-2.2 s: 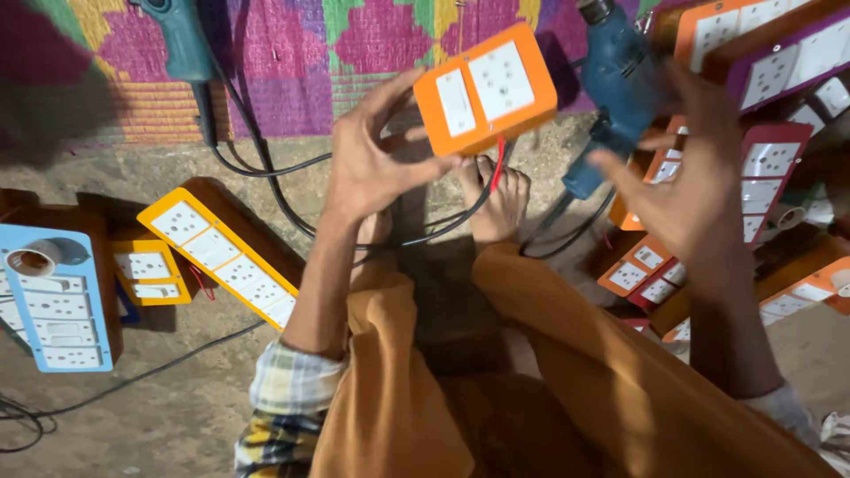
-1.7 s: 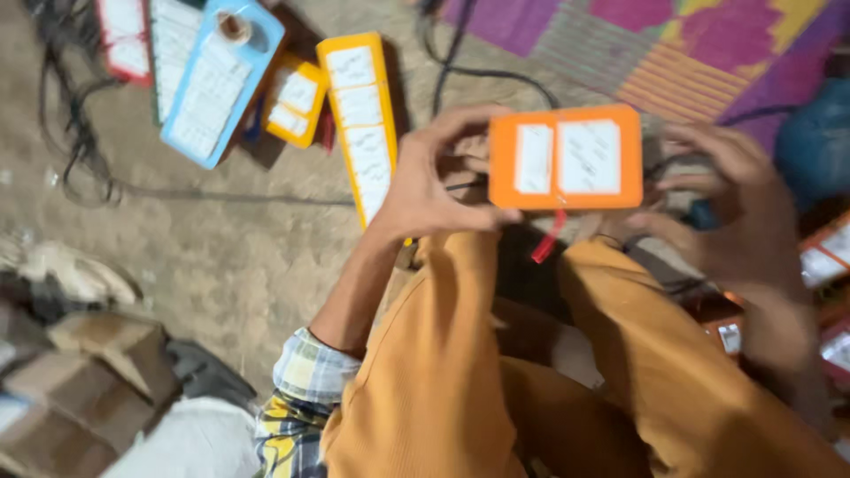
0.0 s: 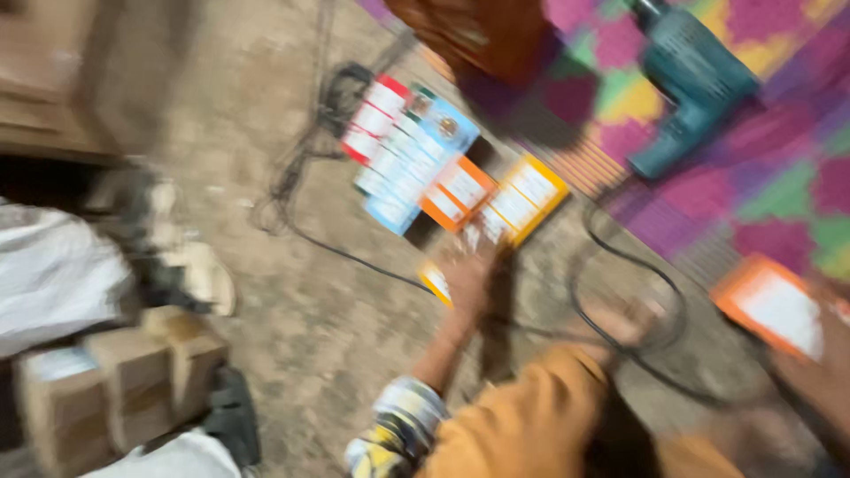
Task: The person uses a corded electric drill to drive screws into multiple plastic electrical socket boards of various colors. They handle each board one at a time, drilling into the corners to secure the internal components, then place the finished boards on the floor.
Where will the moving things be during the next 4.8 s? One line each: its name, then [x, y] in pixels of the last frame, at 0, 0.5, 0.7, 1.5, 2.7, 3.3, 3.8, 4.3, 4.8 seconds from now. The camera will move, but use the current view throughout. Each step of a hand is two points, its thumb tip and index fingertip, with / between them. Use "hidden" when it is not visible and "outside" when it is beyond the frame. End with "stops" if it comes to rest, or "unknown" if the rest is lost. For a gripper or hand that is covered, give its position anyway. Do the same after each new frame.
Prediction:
orange socket board with green wire: [773, 308] [798, 300] [811, 304] [773, 328] [774, 329] [775, 329] [774, 330] [796, 333] [758, 310]
left hand: [484, 254]/[495, 229] [652, 310]/[665, 259] [748, 313]/[808, 274] [725, 345]/[779, 289] [723, 344]/[780, 285] [724, 341]/[769, 282] [690, 315]/[734, 278] [821, 317]/outside [717, 327]/[801, 305]
right hand: [761, 348]/[805, 313] outside outside outside outside outside outside outside outside/[826, 473]

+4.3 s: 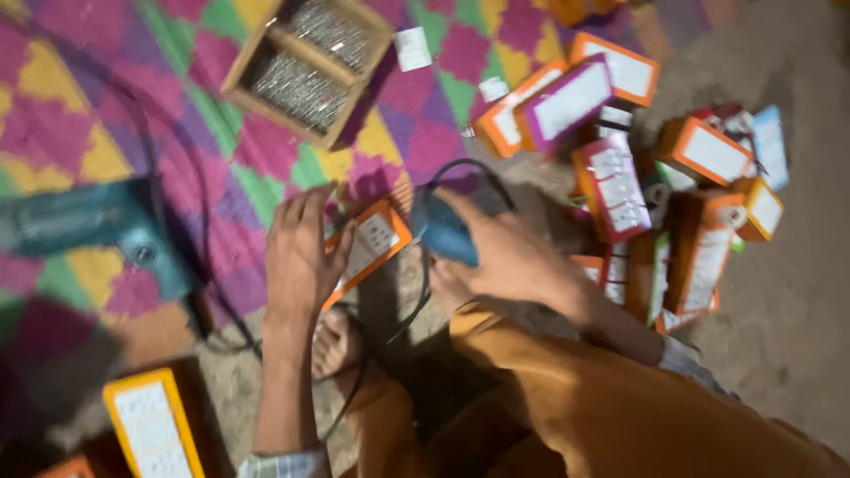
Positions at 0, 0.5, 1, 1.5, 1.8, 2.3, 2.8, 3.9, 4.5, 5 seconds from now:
blue corded electric drill: [444, 228] [478, 263] [485, 251] [485, 251] [485, 251] [485, 251] [512, 254] [541, 268] [546, 267] [534, 269]
left hand: [350, 228]/[331, 186] [356, 273]/[349, 218] [309, 297]/[264, 271] [289, 313]/[274, 290] [398, 313]/[399, 296] [403, 291]/[403, 277] [375, 278]/[374, 265] [394, 272]/[389, 275] [415, 260]/[409, 249] [422, 249]/[416, 259]
right hand: [451, 269]/[448, 190] [514, 273]/[474, 245] [436, 276]/[422, 256] [433, 259]/[425, 244] [420, 325]/[408, 314] [491, 273]/[481, 227] [545, 308]/[511, 217] [578, 304]/[534, 242] [590, 307]/[544, 247] [571, 307]/[533, 236]

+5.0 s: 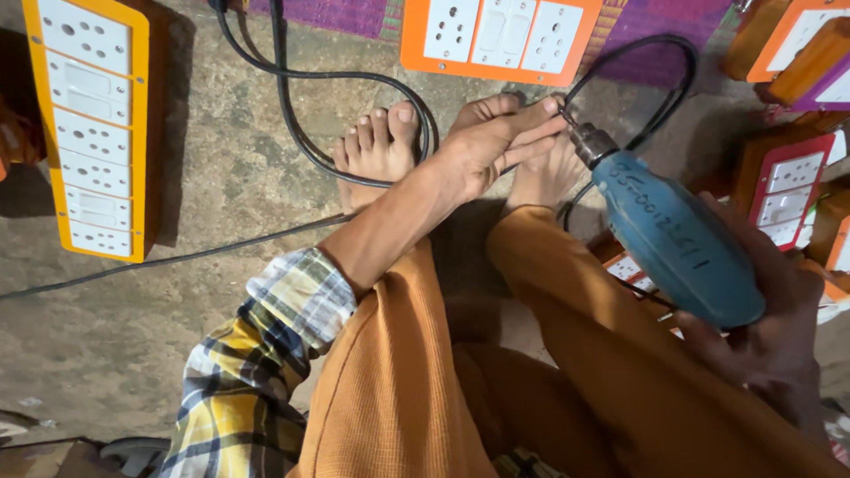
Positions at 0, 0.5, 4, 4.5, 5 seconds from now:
blue corded electric drill: [675, 239] [657, 218] [708, 140] [808, 135] [820, 113]
orange socket board with green wire: [502, 35] [502, 35] hidden [511, 45] [529, 18]
left hand: [542, 108]/[526, 115] [530, 93]/[509, 112] unknown
right hand: [675, 302]/[719, 208] [669, 280]/[702, 179] [684, 178]/[714, 135] [834, 177]/[782, 174] [795, 186]/outside

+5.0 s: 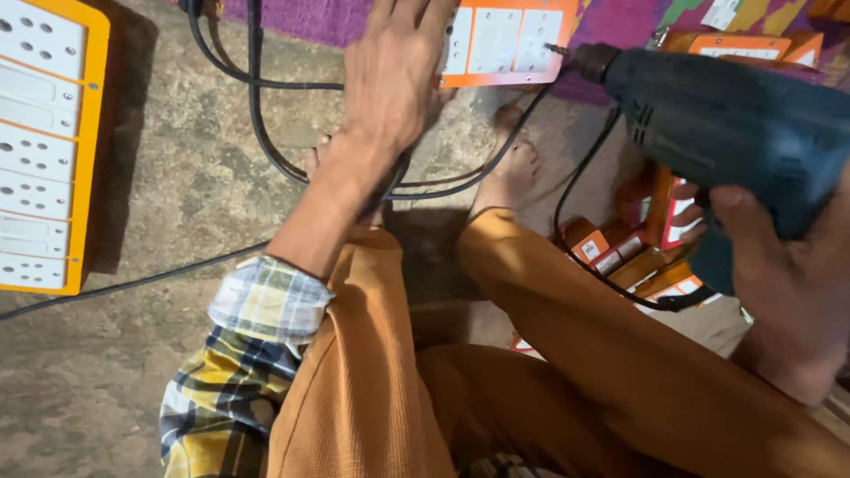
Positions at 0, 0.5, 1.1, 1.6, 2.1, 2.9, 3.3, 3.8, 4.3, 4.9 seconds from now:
blue corded electric drill: [737, 130] [717, 84] [614, 142] [613, 141] [584, 132] [548, 133] [619, 70] [614, 48] [606, 50] outside
orange socket board with green wire: [497, 41] [495, 39] [511, 27] [512, 26] [510, 19] [508, 10] [501, 28] stops
left hand: [438, 68]/outside [431, 80]/outside [455, 80]/outside [453, 80]/outside unknown
right hand: [722, 187]/[759, 137] [712, 128]/[748, 83] [610, 195]/[662, 99] [609, 200]/[666, 104] [584, 191]/[638, 91] [553, 186]/[599, 68] [624, 133]/[697, 3] [619, 116]/outside [612, 118]/outside [562, 41]/outside

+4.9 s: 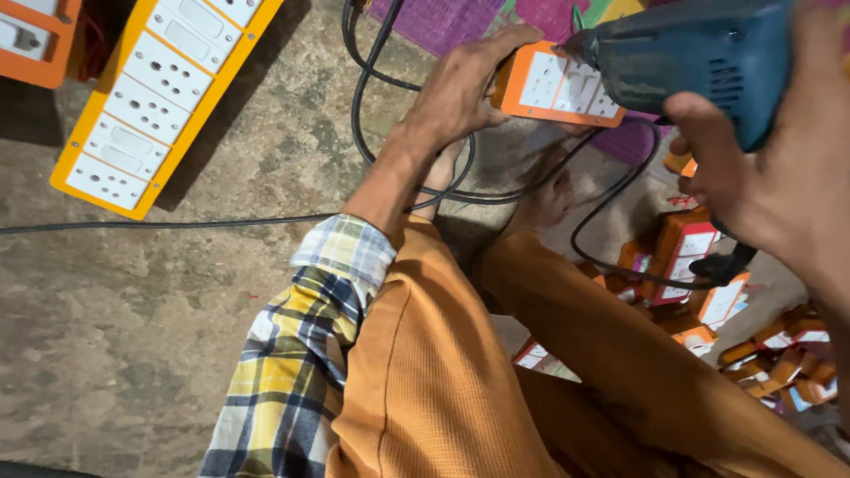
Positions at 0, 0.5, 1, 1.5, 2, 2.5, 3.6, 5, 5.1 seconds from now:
blue corded electric drill: [697, 64] [730, 111] [751, 141] [610, 212] [592, 238] [631, 226] [705, 148] [663, 163] [660, 163]
orange socket board with green wire: [568, 86] [448, 72] [165, 146] [157, 89] stops
orange socket board with red wire: [734, 147] [734, 147] [734, 147] [734, 147] [712, 152] [717, 99] [538, 79] [584, 63] [584, 62]
left hand: [512, 115]/[533, 35] [386, 159]/[349, 83] [244, 145]/[173, 112] [683, 124]/[721, 89] [645, 168]/[707, 120] [605, 107]/[712, 49] [476, 112]/[507, 26] [523, 94]/outside [522, 95]/outside

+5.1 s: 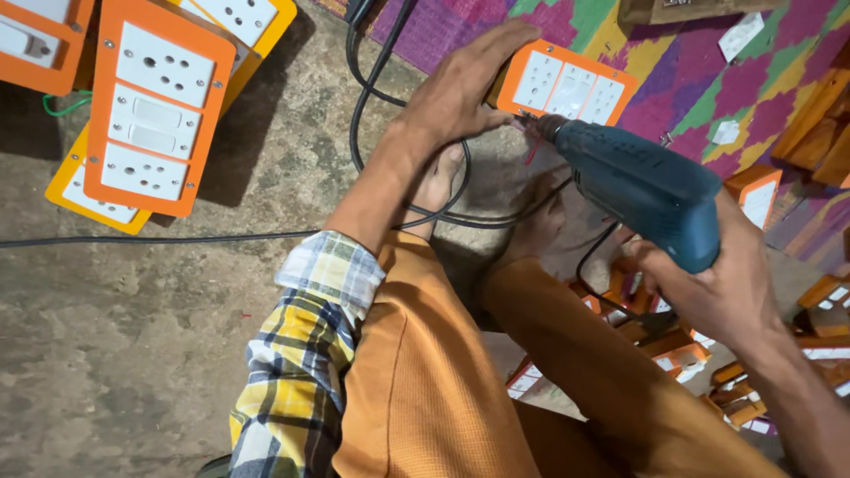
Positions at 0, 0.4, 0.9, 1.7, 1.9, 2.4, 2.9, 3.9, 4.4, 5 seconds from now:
blue corded electric drill: [644, 183] [641, 183] [646, 161] [700, 117] [698, 120] [707, 103] [752, 147] [726, 151] [787, 201] outside
orange socket board with red wire: [568, 89] [568, 87] [567, 85] [561, 100] [561, 100] [563, 101] [556, 64] [559, 66] [353, 112] [243, 162]
left hand: [511, 120]/[536, 29] [503, 117]/[534, 25] [506, 117]/[531, 29] [501, 137]/[535, 52] [501, 135]/[535, 51] [508, 138]/[538, 53] [506, 113]/[534, 10] [522, 92]/[548, 15] [352, 178]/[296, 112] [604, 195]/[635, 145]
right hand: [646, 248]/[652, 193] [642, 247]/[649, 192] [647, 221]/[652, 156] [688, 180]/[704, 126] [686, 183]/[701, 129] [683, 158]/[694, 117] [736, 212]/[736, 165] [711, 202]/[715, 170] unknown

